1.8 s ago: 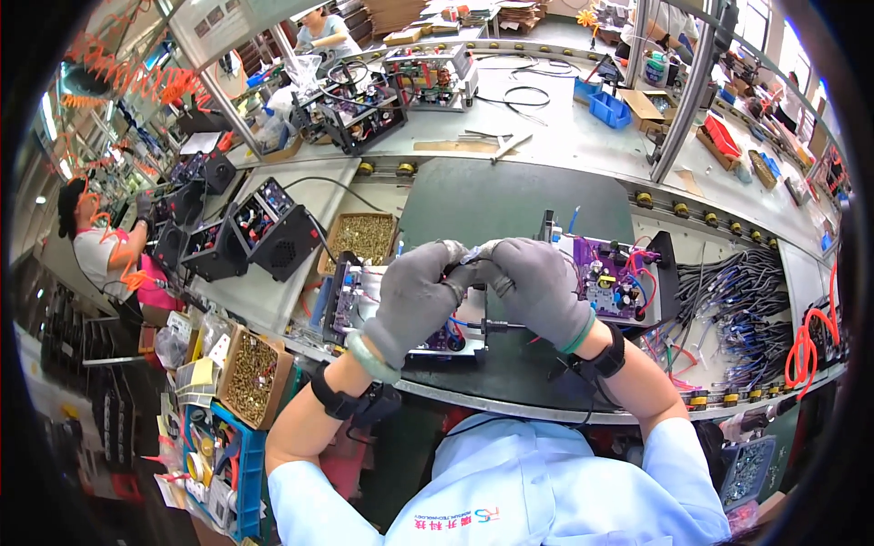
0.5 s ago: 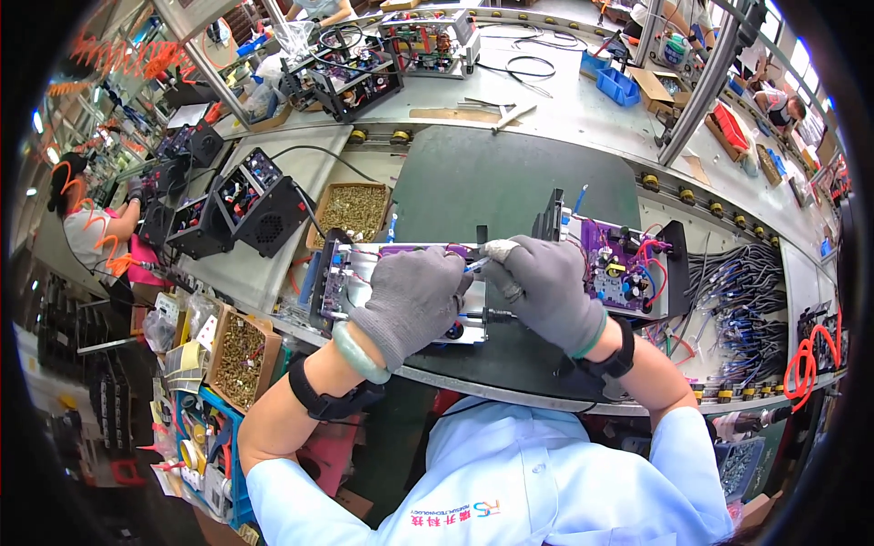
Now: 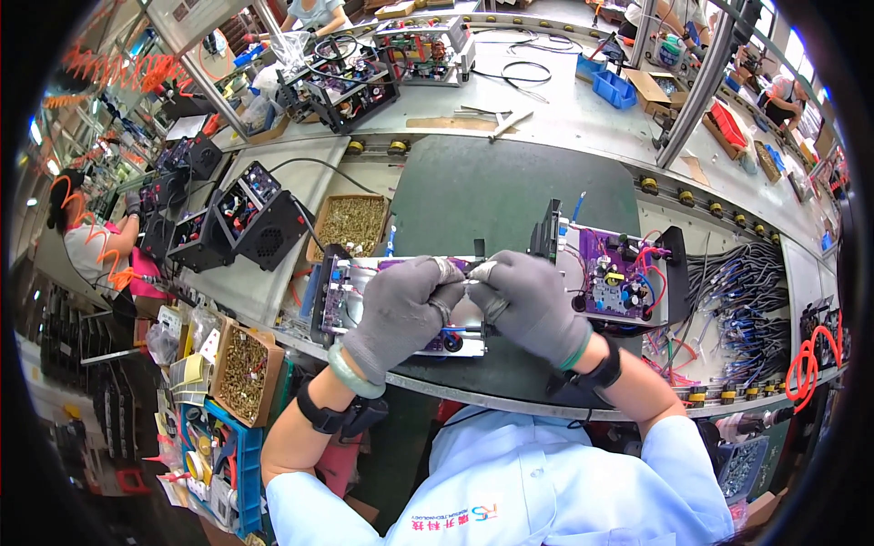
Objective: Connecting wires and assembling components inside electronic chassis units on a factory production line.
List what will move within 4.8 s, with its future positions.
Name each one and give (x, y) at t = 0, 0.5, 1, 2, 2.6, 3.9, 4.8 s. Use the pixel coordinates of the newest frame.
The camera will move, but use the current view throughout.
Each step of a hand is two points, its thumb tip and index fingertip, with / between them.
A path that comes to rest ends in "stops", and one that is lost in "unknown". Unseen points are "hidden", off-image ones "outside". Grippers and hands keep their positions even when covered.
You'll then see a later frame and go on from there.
open black chassis with purple circuit board: (400, 303) (400, 303) (430, 299) (410, 290) stops
open black chassis with purple circuit board: (615, 276) (615, 276) (615, 276) (615, 276) (615, 276) (615, 276) (596, 281)
black power cable: hidden hidden hidden (716, 284) (700, 298) (703, 314) (690, 350)
left hand: (460, 287)/(457, 281) (452, 291)/(447, 284) (415, 277)/(414, 251) (483, 271)/(490, 244) (658, 301)/(661, 289) (669, 260)/(669, 256) (635, 261)/(627, 259)
right hand: (474, 295)/(482, 278) (466, 314)/(492, 258) (511, 330)/(515, 288) (689, 284)/(692, 271) (680, 298)/(681, 287) (643, 335)/(655, 312) (661, 261)/(668, 244)

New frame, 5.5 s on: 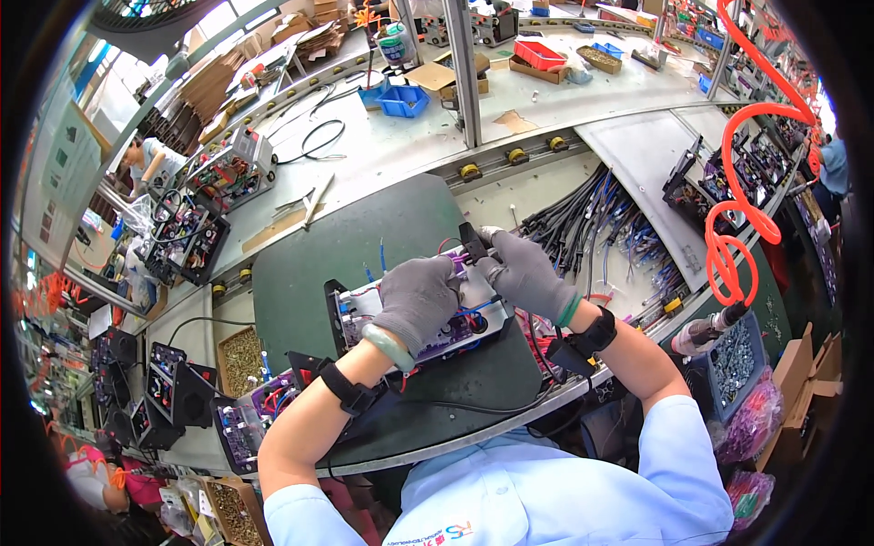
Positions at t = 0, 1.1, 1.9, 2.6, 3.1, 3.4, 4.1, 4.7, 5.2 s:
open black chassis with purple circuit board: (262, 416) (262, 416) (262, 416) (262, 416) (301, 413) (285, 371) (320, 373) (307, 385) (307, 385)
open black chassis with purple circuit board: (426, 317) (429, 316) (424, 314) (429, 315) (420, 314) (393, 281) (406, 299) (421, 290) (421, 290)
black power cable: (535, 341) (536, 337) (536, 335) (518, 256) stops
left hand: (450, 280)/(442, 283) (459, 277)/(455, 280) (450, 277)/(441, 279) (421, 293)/(418, 267) (293, 471)/(291, 461) (249, 394)/(251, 388) (290, 407)/(281, 413) (260, 509)/(253, 520) (241, 479)/(243, 484)
right hand: (482, 259)/(480, 233) (503, 241)/(495, 225) (482, 267)/(482, 233) (489, 256)/(481, 228) (435, 354)/(404, 325) (395, 269)/(390, 228) (417, 245)/(424, 232) (496, 239)/(485, 214) (733, 334)/(751, 302)

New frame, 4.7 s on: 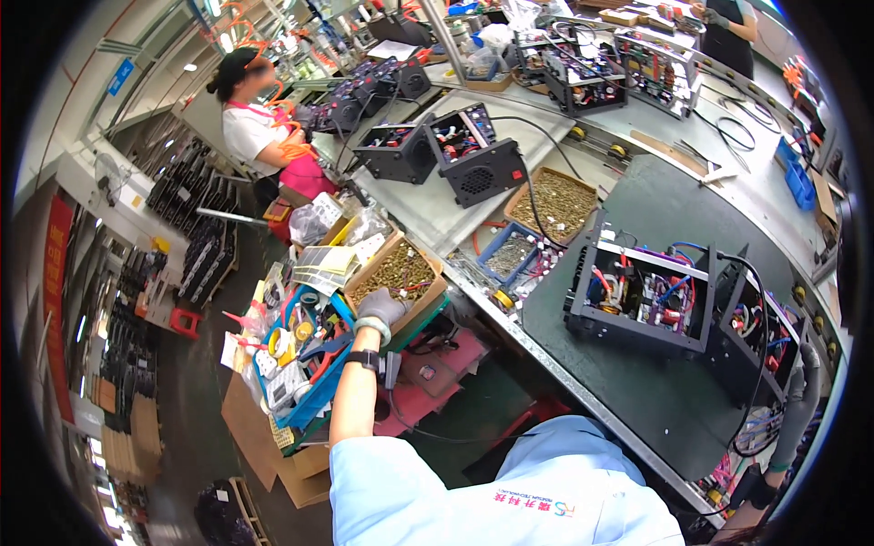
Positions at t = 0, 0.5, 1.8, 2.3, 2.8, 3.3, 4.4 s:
pneumatic screwdriver with orange coiled hose: hidden hidden (705, 388) (714, 390) (760, 432) (749, 430) (754, 419)
small brass screw: hidden hidden hidden hidden (690, 374) (682, 368) (668, 368)
left hand: (411, 302)/(386, 300) (425, 265)/(419, 269) (376, 276)/(383, 277) (618, 353)/(633, 356) (671, 356)/(685, 370) stops

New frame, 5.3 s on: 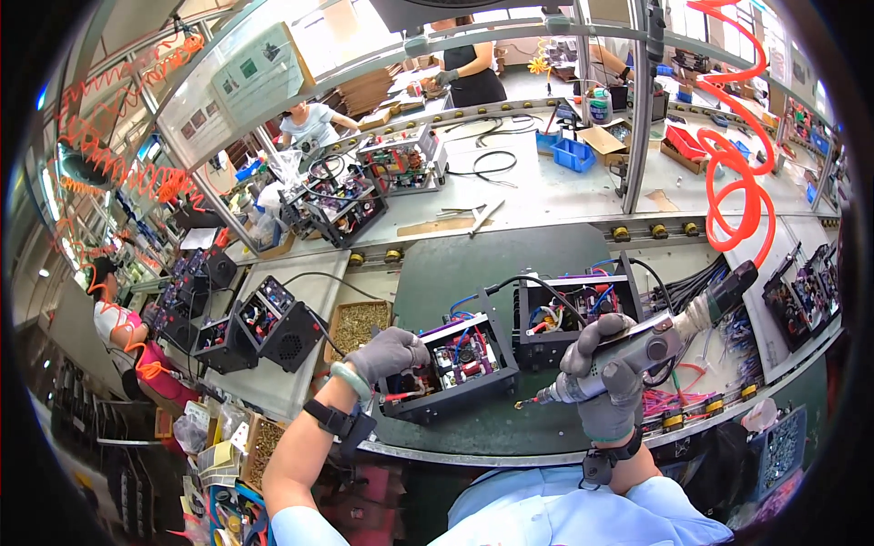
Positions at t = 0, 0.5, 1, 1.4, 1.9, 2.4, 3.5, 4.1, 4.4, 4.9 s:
pneumatic screwdriver with orange coiled hose: (642, 352) (616, 342) (585, 331) (544, 304) (485, 299) (448, 309) (559, 346) (591, 365) (597, 371) (588, 353)
small brass screw: (519, 405) (500, 399) (475, 393) hidden hidden hidden hidden hidden hidden hidden
left hand: (428, 354)/(425, 363) (421, 385)/(410, 367) (420, 378)/(403, 375) (429, 376)/(420, 369) (433, 374)/(422, 367) (430, 372)/(419, 368) (454, 397)/(476, 389) (465, 390)/(490, 395) (466, 389)/(495, 390) (458, 396)/(484, 386)
right hand: (609, 372)/(607, 319) (601, 354)/(596, 305) (551, 351)/(551, 299) (504, 326)/(507, 279) (446, 314)/(454, 285) (412, 330)/(411, 306) (511, 393)/(502, 327) (546, 391)/(555, 334) (557, 400)/(563, 336) (557, 357)/(560, 311)

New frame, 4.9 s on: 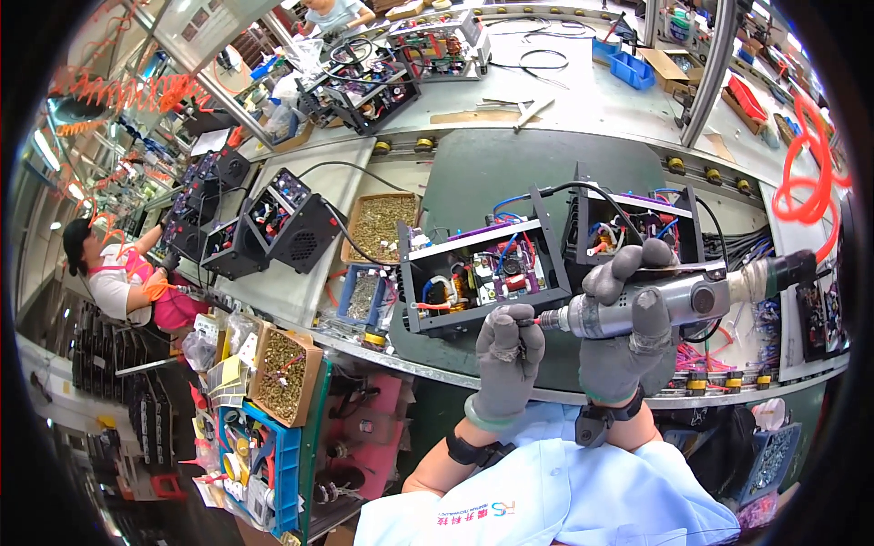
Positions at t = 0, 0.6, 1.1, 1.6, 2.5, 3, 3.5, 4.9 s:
pneumatic screwdriver with orange coiled hose: (676, 302) (687, 291) (677, 288) (586, 250) (493, 260) (747, 345) (778, 350) (805, 366)
small brass screw: hidden hidden hidden hidden hidden (586, 336) (637, 322) (680, 327)
left hand: (501, 319)/(530, 309) (456, 295)/(430, 295) (449, 304)/(445, 308) (466, 307)/(462, 310) (380, 271)/(387, 260) (567, 337)/(583, 343) (627, 301)/(641, 313) (677, 303)/(684, 329)
right hand: (643, 299)/(648, 239) (659, 295)/(660, 230) (638, 298)/(647, 238) (533, 268)/(546, 219) (442, 289)/(439, 245) (705, 368)/(718, 288) (756, 356)/(769, 298) (768, 391)/(795, 331)

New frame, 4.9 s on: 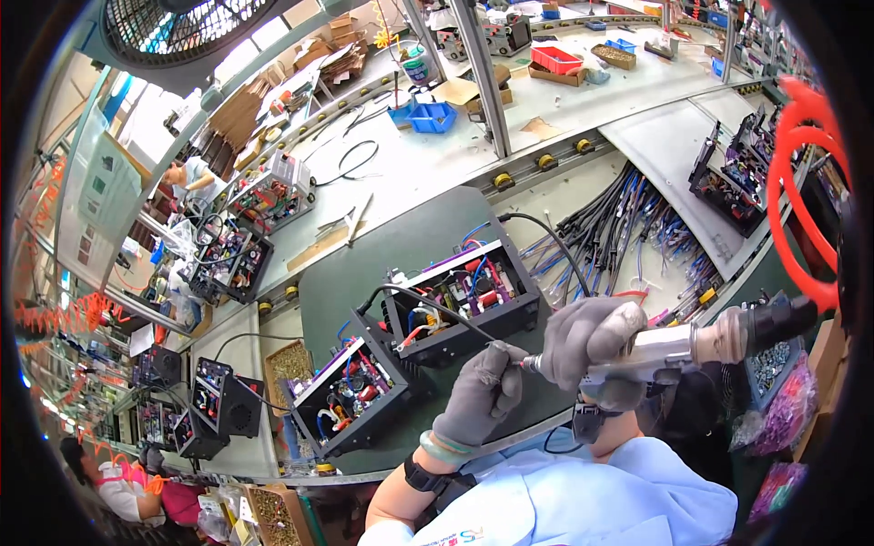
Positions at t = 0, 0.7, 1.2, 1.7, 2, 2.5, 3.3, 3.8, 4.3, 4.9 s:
pneumatic screwdriver with orange coiled hose: (653, 351) (689, 314) (639, 293) (591, 311) (547, 307) (559, 257) (507, 220) (486, 223) (476, 228) (416, 232)
black power cable: (444, 310) (516, 202) (450, 313) (453, 307) (459, 290) (420, 270) stops
small brass screw: (516, 362) (542, 346) (506, 349) (473, 383) (454, 389) hidden hidden hidden hidden hidden
left hand: (497, 346)/(526, 358) (445, 218)/(421, 197) (445, 300)/(423, 294) (412, 291)/(412, 287) (421, 296)/(423, 293) (456, 287)/(459, 296) (444, 314)/(435, 313) (436, 313)/(435, 297) (437, 315)/(435, 298) (367, 329)/(369, 307)
right hand: (606, 403)/(596, 335) (686, 331)/(685, 258) (623, 321)/(617, 251) (570, 343)/(558, 282) (518, 335)/(507, 294) (524, 264)/(528, 229) (461, 243)/(468, 209) (445, 239)/(452, 209) (435, 246)/(441, 218) (396, 263)/(395, 240)

